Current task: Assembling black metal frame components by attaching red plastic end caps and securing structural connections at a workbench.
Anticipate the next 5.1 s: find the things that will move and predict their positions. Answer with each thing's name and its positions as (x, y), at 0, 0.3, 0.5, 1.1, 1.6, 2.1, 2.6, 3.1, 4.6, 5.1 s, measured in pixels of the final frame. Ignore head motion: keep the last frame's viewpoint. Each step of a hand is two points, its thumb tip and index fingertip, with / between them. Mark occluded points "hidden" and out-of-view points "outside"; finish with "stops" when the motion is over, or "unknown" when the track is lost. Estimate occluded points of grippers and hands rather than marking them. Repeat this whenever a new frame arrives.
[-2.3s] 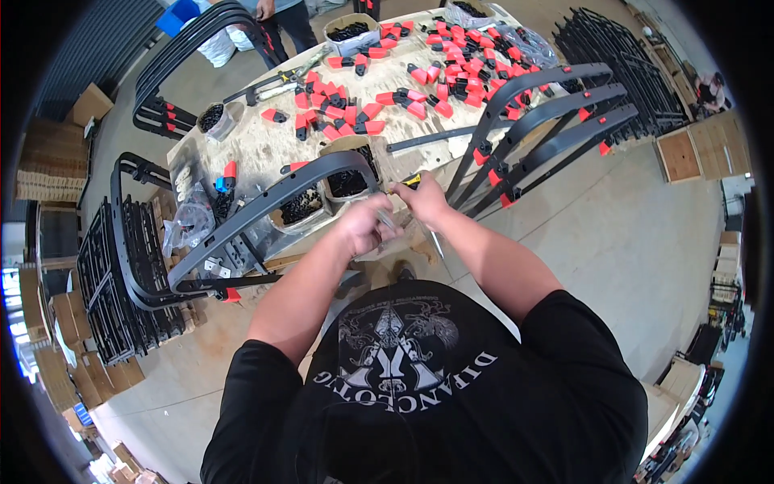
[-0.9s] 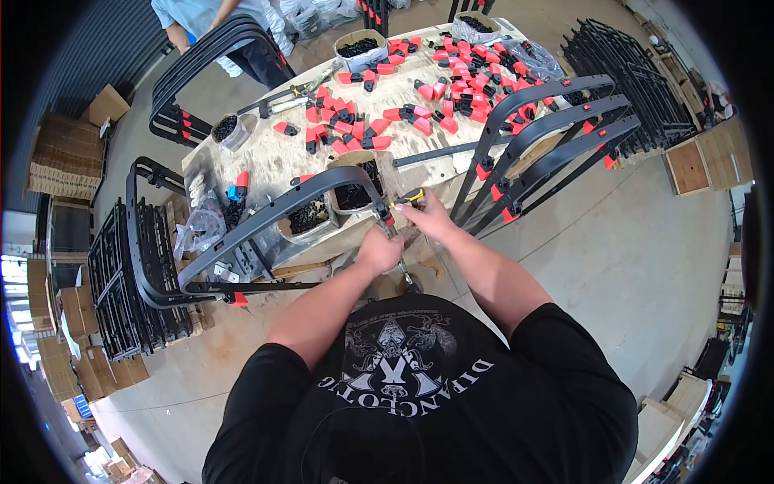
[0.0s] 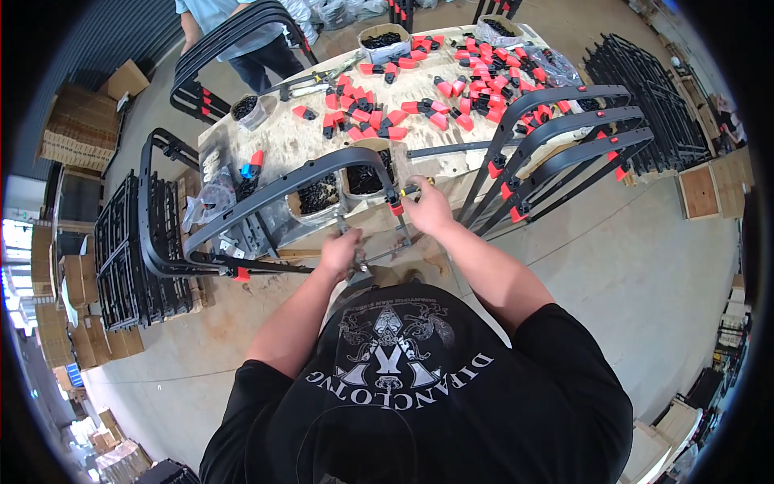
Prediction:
black metal U-frame with red end caps: (278, 190) (278, 190) (278, 190) (278, 190) (278, 190) (283, 197) (290, 196) (278, 208) (302, 210) (296, 203)
metal locking pliers: (346, 234) (280, 243) (273, 227) (285, 216) stops
yellow and black T-handle wrench: (417, 196) (452, 208) (450, 222) (297, 243) (279, 202) stops
left hand: (357, 234)/(357, 236) (296, 248)/(294, 239) (285, 233)/(276, 222) (267, 310)/(268, 304) (259, 307)/(259, 300) (252, 263)/(246, 263) (253, 275)/(253, 281) (252, 276)/(245, 284) (262, 272)/(257, 262) (264, 275)/(255, 267)
right hand: (407, 201)/(415, 176) (425, 189)/(447, 178) (432, 228)/(442, 216) (285, 233)/(288, 231) (305, 241)/(310, 238) (395, 205)/(420, 200) (398, 213)/(412, 214) (386, 211)/(401, 220) (400, 213)/(418, 205) (383, 198)/(416, 172)

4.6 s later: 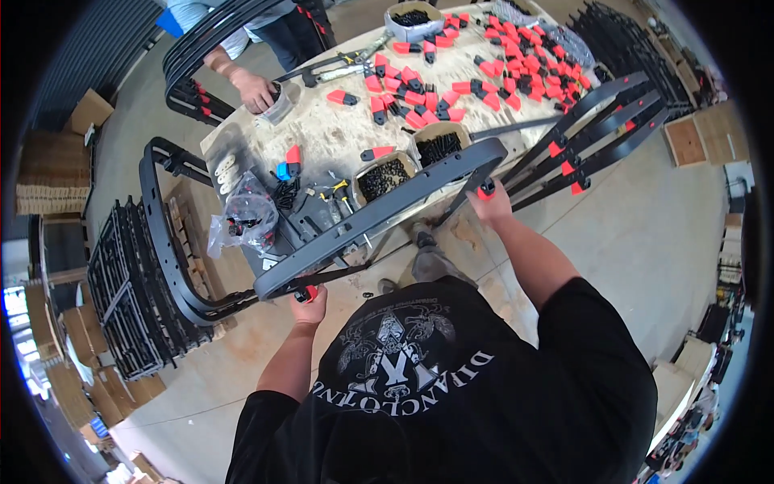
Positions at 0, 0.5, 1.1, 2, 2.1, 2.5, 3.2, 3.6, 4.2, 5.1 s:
small black and red plastic latch: hidden hidden hidden hidden hidden hidden (314, 236) (330, 231) stops
left hand: (324, 285)/(315, 275) (324, 288)/(309, 280) (260, 274)/(258, 266) (264, 222)/(257, 214) (268, 221)/(262, 213) (252, 218)/(245, 214) (319, 245)/(309, 228) (334, 238)/(325, 228) stops
right hand: (473, 197)/(485, 187) (486, 187)/(505, 158) (350, 152)/(354, 142) (356, 160)/(361, 153) (361, 160)/(366, 152) (355, 159)/(359, 148) (350, 157)/(362, 149) (355, 157)/(362, 151) (352, 157)/(364, 149) (346, 155)/(358, 148)

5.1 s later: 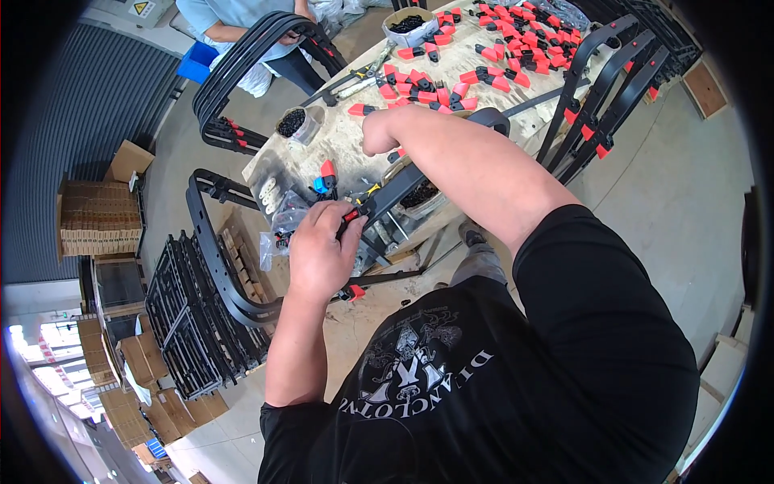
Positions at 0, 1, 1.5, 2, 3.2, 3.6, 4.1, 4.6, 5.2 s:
black metal U-frame with red end caps: (393, 191) (393, 191) (393, 191) (393, 191) (393, 191) (393, 191) (388, 194) (435, 222) (563, 228)
small black and red plastic latch: (351, 217) (353, 209) (357, 212) (355, 215) hidden (361, 212) (364, 208) (364, 254) (515, 233)
left hand: (360, 221)/(349, 209) (354, 226)/(348, 211) (354, 224)/(351, 212) (358, 228)/(334, 196) (411, 184)/(390, 166) (354, 207)/(358, 211) (354, 211)/(355, 207) (368, 277)/(354, 252) (424, 263)/(407, 262)
right hand: (368, 155)/(380, 148) (367, 156)/(380, 147) (368, 155)/(381, 147) (366, 155)/(378, 147) (369, 154)/(382, 147) (367, 148)/(381, 139) (385, 81)/(394, 84) (535, 229)/(554, 200) (622, 218)/(628, 207)

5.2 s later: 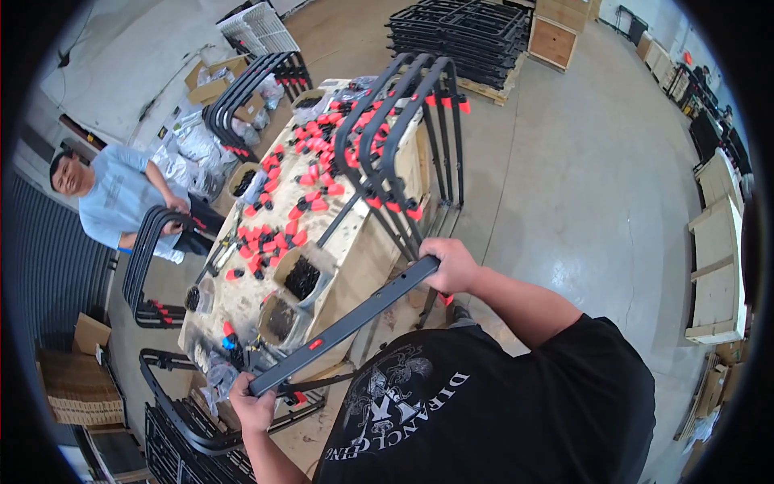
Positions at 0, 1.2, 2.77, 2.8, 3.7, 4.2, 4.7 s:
black metal U-frame with red end caps: (348, 324) (446, 104) (437, 150) stops
bare black metal U-frame: (163, 417) (163, 417) (171, 421) (170, 421) (229, 483) (267, 461) (259, 409)
small black and red plastic latch: (314, 345) (437, 112) hidden hidden hidden hidden hidden
left hand: (273, 384)/(260, 387) (417, 167)/(414, 168) (202, 439)/(197, 434) (201, 439)/(196, 433) (288, 448)/(292, 447) outside (256, 474)/(270, 475)
right hand: (426, 273)/(427, 261) (577, 313)/(577, 319) (428, 326)/(435, 314) (430, 324)/(438, 312) (368, 347)/(367, 339) (305, 399)/(297, 392) (305, 327)/(296, 318)

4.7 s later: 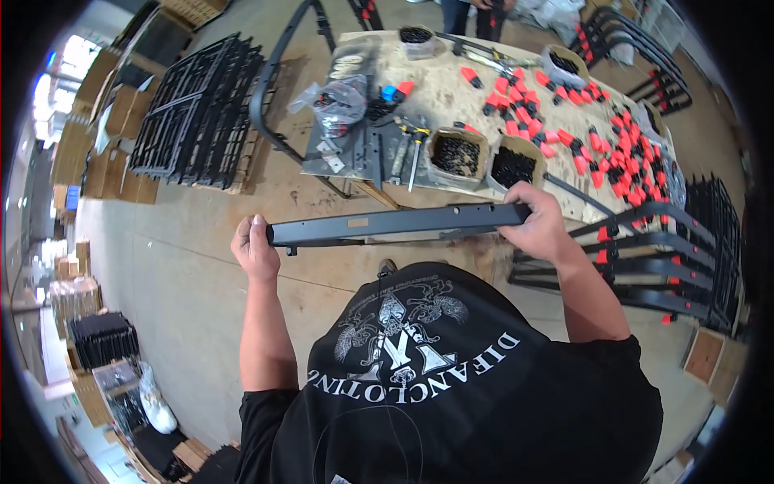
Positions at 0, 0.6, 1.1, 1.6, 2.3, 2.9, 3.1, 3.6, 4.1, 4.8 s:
bare black metal U-frame: (397, 223) (452, 159) (442, 137) (436, 145) (455, 145) (456, 147) (460, 146) (455, 146) (429, 140) (429, 140)
handful of small black fasteners: hidden hidden hidden hidden hidden hidden hidden (559, 125) (455, 70) (460, 71)
left hand: (257, 217)/(265, 232) (306, 134)/(309, 150) (306, 118)/(312, 130) (307, 115)/(306, 119) (368, 113)/(356, 117) (367, 114)/(354, 119) (369, 112)/(356, 116) (368, 112)/(357, 114) (388, 158)/(384, 149) (480, 172)/(481, 151)
right hand: (501, 222)/(510, 210) (530, 192)/(539, 180) (518, 169)/(530, 154) (524, 163)/(523, 157) (509, 173)/(511, 172) (509, 181)/(503, 173) (506, 178)/(503, 171) (558, 105)/(555, 113) (448, 56)/(445, 61) (455, 76)/(458, 79)

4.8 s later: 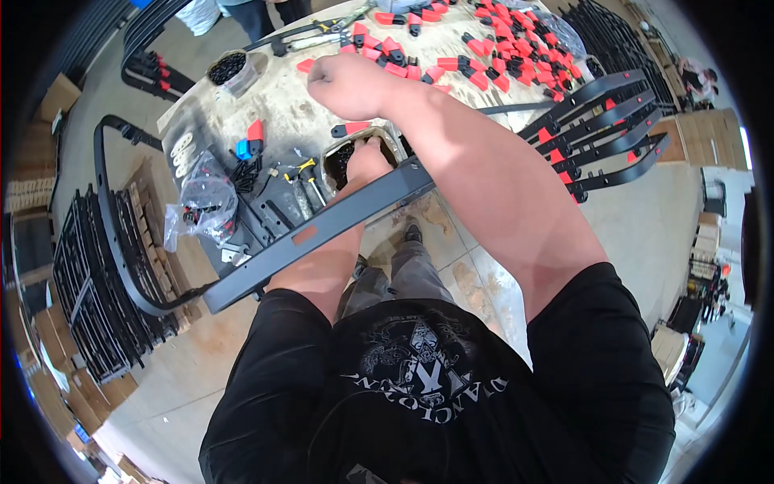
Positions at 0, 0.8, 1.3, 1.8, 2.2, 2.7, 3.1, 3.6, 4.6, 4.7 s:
red and black plastic end cap: hidden hidden hidden hidden hidden hidden (447, 67) (378, 73) (399, 170) (386, 317)
handful of small black fasteners: (322, 77) (332, 99) (336, 99) (328, 94) (491, 24) (434, 223) (473, 254) (496, 269) (506, 224) (502, 220)
left hand: (398, 161)/(384, 138) (387, 155)/(388, 154) (379, 158)/(379, 155) (373, 176)/(375, 181) (373, 217)/(377, 222) (451, 236)/(450, 226) (416, 168)/(411, 157) (374, 81)/(352, 72) (324, 230)/(327, 199) (331, 355)/(336, 310)
right hand: (321, 88)/(323, 87) (320, 110)/(325, 108) (327, 111)/(330, 109) (314, 107)/(323, 103) outside/(499, 22) (432, 195)/(424, 206) (471, 236)/(466, 243) (496, 255)/(492, 260) (501, 211)/(500, 215) (498, 208)/(496, 213)

